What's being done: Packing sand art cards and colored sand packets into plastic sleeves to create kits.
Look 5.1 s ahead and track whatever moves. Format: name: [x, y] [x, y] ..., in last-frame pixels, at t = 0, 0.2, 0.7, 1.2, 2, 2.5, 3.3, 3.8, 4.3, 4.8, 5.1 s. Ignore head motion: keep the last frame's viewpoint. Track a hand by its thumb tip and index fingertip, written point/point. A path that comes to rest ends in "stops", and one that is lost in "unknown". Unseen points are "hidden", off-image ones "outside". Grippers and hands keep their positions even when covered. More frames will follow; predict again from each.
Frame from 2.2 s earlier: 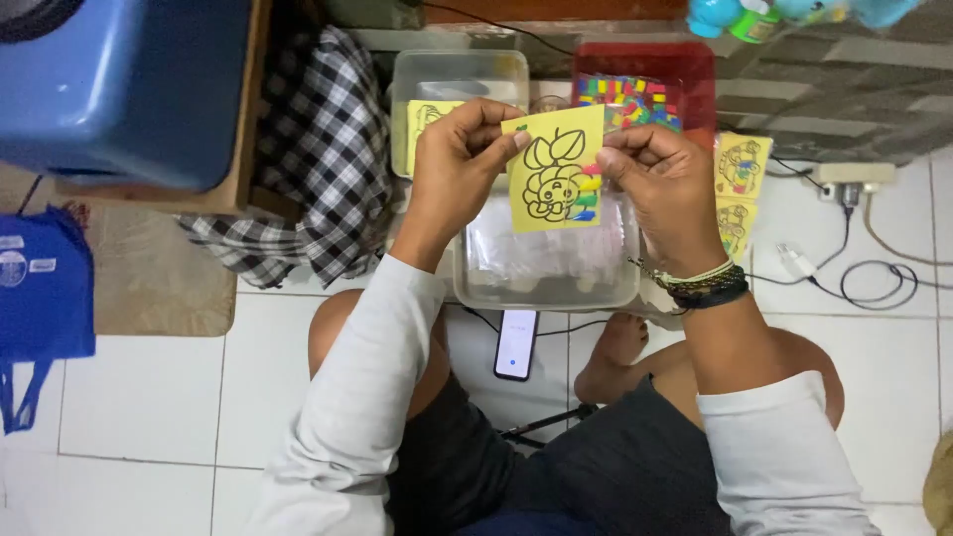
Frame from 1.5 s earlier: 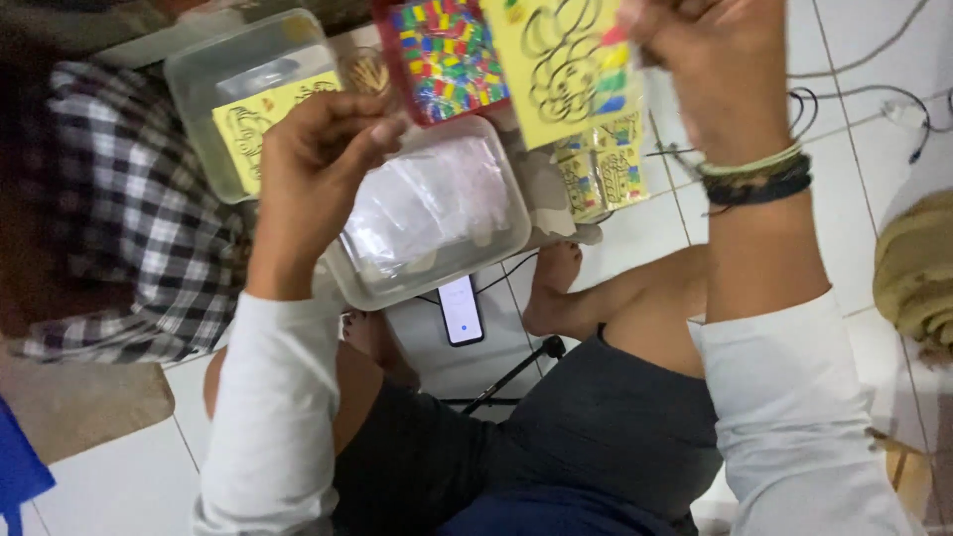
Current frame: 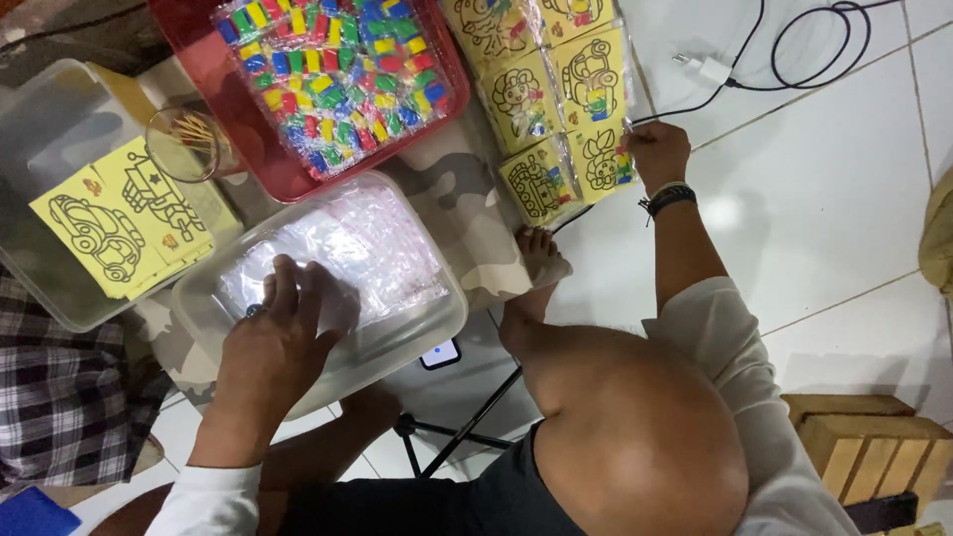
clear plastic sleeve: hidden hidden hidden hidden [59, 472] [152, 389] [132, 376] [107, 383] [123, 337] outside outside
left hand: [334, 331]/[311, 265] [334, 324]/[316, 265] [352, 298]/[346, 274] [320, 291]/[333, 298] [109, 528]/outside [171, 440]/[175, 364] [189, 401]/[149, 371] [162, 400]/[126, 360] [187, 386]/[173, 346] outside outside
right hand: [627, 141]/[625, 138] [634, 137]/[635, 133] [717, 72]/[704, 47] [342, 269]/[321, 250] [160, 407]/[155, 382] [153, 357]/[161, 323] [173, 426]/[113, 351] [142, 439]/[103, 392] [165, 358]/[175, 352] [163, 254]/[121, 240] [236, 215]/[140, 152]

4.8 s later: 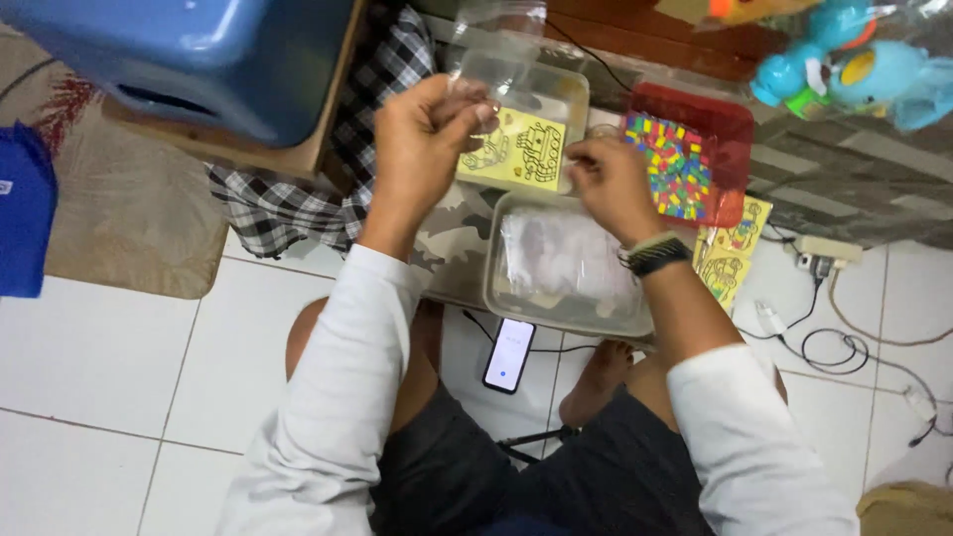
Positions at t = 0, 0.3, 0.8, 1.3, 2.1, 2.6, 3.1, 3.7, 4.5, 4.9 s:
clear plastic sleeve: [488, 67] [500, 65] [501, 60] [505, 63] [594, 152] [609, 182] [602, 187] [599, 199] [641, 195] [631, 197]
yellow tank picture card: [532, 149] [532, 149] hidden hidden [729, 134] [654, 158] [651, 162] [648, 175] [583, 220] [579, 226]
left hand: [486, 113]/[485, 93] [480, 113]/[476, 90] [480, 106]/[480, 83] [482, 109]/[481, 82] [576, 182]/[580, 165] [602, 213]/[609, 196] [599, 215]/[605, 202] [598, 217]/[605, 200] [606, 216]/[607, 205] [606, 216]/[613, 199]
right hand: [575, 172]/[568, 154] [527, 185]/[517, 126] [520, 157]/[511, 116] [544, 147]/[531, 123] [778, 149]/[788, 153] [735, 165]/[741, 162] [737, 161]/[731, 157] [725, 163]/[724, 136] [720, 180]/[664, 179] [700, 188]/[652, 190]

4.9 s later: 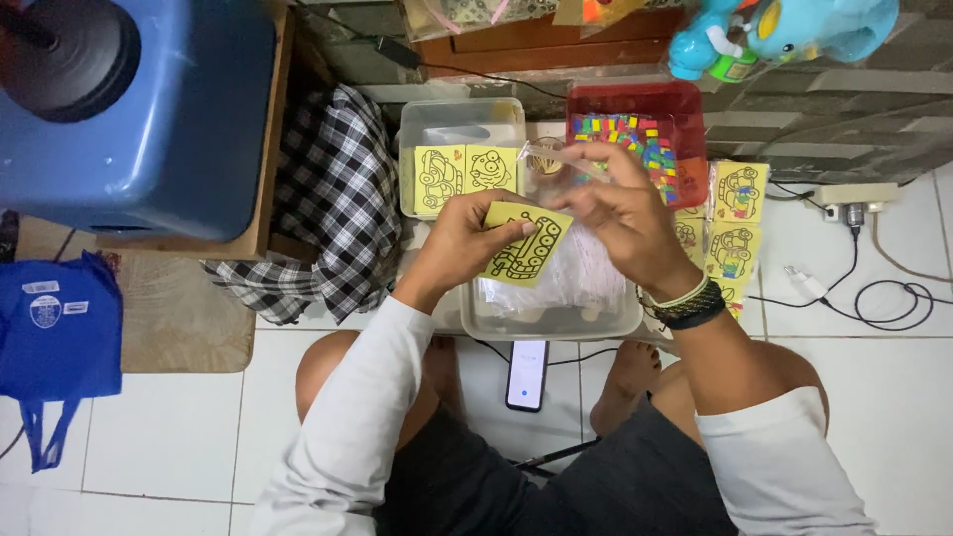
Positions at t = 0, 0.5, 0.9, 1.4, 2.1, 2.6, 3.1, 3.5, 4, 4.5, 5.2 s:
clear plastic sleeve: [536, 216] [540, 211] [522, 189] [481, 166] [478, 161] [513, 179] [546, 189] [547, 191] [545, 189] [524, 172] [477, 141]
yellow tank picture card: [524, 244] [529, 234] [509, 211] [470, 193] [469, 191] [503, 203] [529, 205] [535, 213] [537, 213] [514, 197] [468, 171]
strip of colored sand packets: hidden hidden hidden hidden hidden [615, 131] [577, 159] [570, 174] [560, 216] [510, 226] [473, 201]
left hand: [528, 235]/[533, 217] [530, 238]/[532, 219] [498, 214]/[498, 202] [456, 197]/[455, 180] [459, 195]/[458, 180] [497, 208]/[494, 195] [523, 211]/[524, 199] [528, 218]/[528, 204] [534, 216]/[527, 209] [495, 200]/[502, 190] [459, 175]/[465, 168]
right hand: [573, 200]/[547, 206] [560, 193]/[564, 195] [559, 190]/[562, 188] [627, 189]/[615, 190] [630, 185]/[625, 179] [622, 134]/[639, 124] [577, 158]/[589, 129] [582, 152]/[573, 148] [566, 159]/[567, 153] [560, 162]/[564, 149] [559, 159]/[555, 159]

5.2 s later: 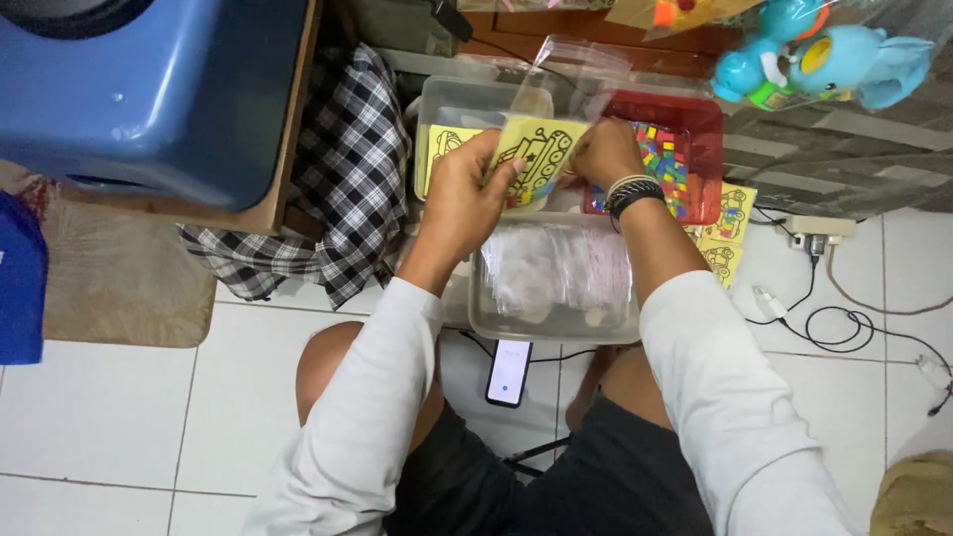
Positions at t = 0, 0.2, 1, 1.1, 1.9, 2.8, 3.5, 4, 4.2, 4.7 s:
clear plastic sleeve: [548, 130] [548, 129] [532, 116] [534, 120] [611, 196] [606, 193] [614, 194] [616, 182] [609, 190] [598, 202]
yellow tank picture card: [533, 161] [533, 160] [521, 151] [525, 154] [597, 215] [595, 217] [596, 216] [600, 208] [603, 211] [595, 217]
strip of colored sand packets: [533, 194] [532, 192] [514, 188] [524, 190] [596, 239] [591, 246] [599, 241] [607, 237] stops
small wooden stick: hidden hidden [584, 133] [605, 136] [682, 172] hidden hidden hidden hidden hidden
left hand: [523, 164]/[530, 157] [519, 162]/[529, 153] [510, 154]/[518, 140] [510, 154]/[517, 143] [585, 219]/[588, 213] [583, 215]/[588, 206] [588, 218]/[591, 201] [587, 205]/[590, 199] [600, 210]/[601, 197] [591, 174]/[600, 177]
right hand: [582, 155]/[578, 154] [578, 155]/[585, 149] [598, 130]/[604, 131] [619, 129]/[621, 123] [703, 158]/[710, 157] [689, 158]/[673, 144] [659, 191]/[666, 188] [674, 170]/[712, 105] [645, 179]/[646, 171] [623, 187]/[623, 177]

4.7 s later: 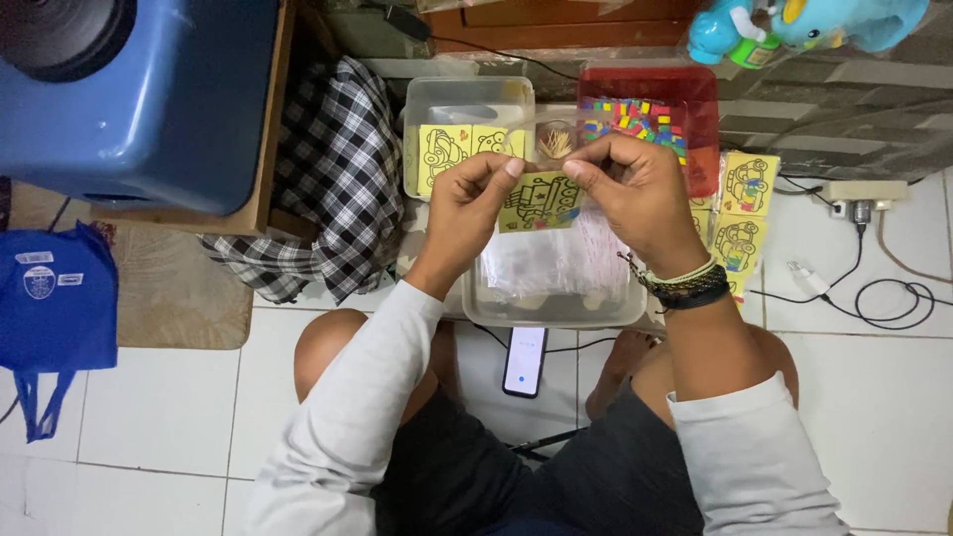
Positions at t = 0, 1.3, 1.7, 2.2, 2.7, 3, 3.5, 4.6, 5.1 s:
clear plastic sleeve: [541, 186] [537, 177] [539, 175] [548, 167] [533, 166] [529, 160] [532, 171] [532, 187] [531, 190]
yellow tank picture card: [539, 201] [536, 193] [539, 203] [546, 194] [531, 193] [526, 186] [529, 194] stops
left hand: [524, 159]/[536, 162] [523, 160]/[534, 166] [513, 152]/[535, 165] [513, 173]/[497, 99] [518, 170]/[528, 147] [516, 162]/[522, 135] [520, 172]/[526, 148] [515, 175]/[522, 163] [517, 173]/[516, 165]
right hand: [567, 170]/[568, 160] [571, 165]/[572, 164] [579, 151]/[575, 169] [601, 151]/[595, 163] [574, 151]/[595, 99] [562, 167]/[571, 131] [564, 172]/[570, 149] [566, 175]/[572, 157] [560, 180]/[568, 171]

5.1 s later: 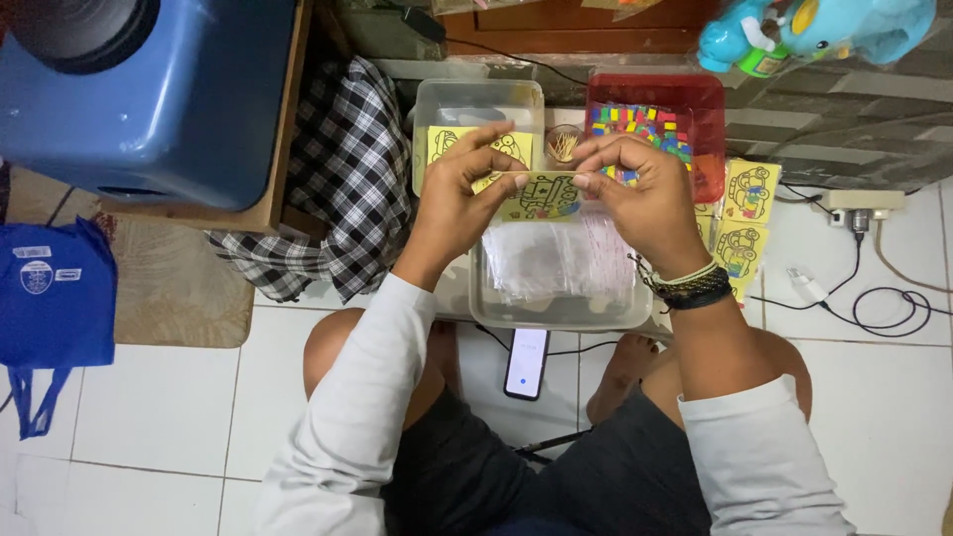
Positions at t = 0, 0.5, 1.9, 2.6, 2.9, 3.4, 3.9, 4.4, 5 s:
clear plastic sleeve: [538, 194] [549, 205] [550, 170] [563, 162] [579, 155] [601, 160] [740, 169] [800, 193] [706, 280]
yellow tank picture card: [538, 197] [549, 207] [550, 170] [563, 162] [579, 155] [601, 160] [740, 169] [800, 193] [706, 280]
strip of colored sand packets: [555, 210] [563, 232] [572, 203] [583, 195] [595, 191] [614, 196] [763, 192] [824, 215] hidden
left hand: [524, 176]/[524, 169] [524, 186]/[525, 167] [512, 165]/[507, 156] [517, 160]/[515, 153] [522, 184]/[528, 169] [545, 208]/[547, 197] [540, 251]/[547, 227] [526, 266]/[520, 239] [521, 270]/[530, 234]
right hand: [566, 184]/[574, 175] [579, 171]/[588, 155] [593, 160]/[599, 157] [602, 152]/[612, 148] [617, 146]/[626, 144] [636, 148]/[646, 147] [806, 161]/[822, 153] [863, 182]/[876, 208] [672, 278]/[678, 277]

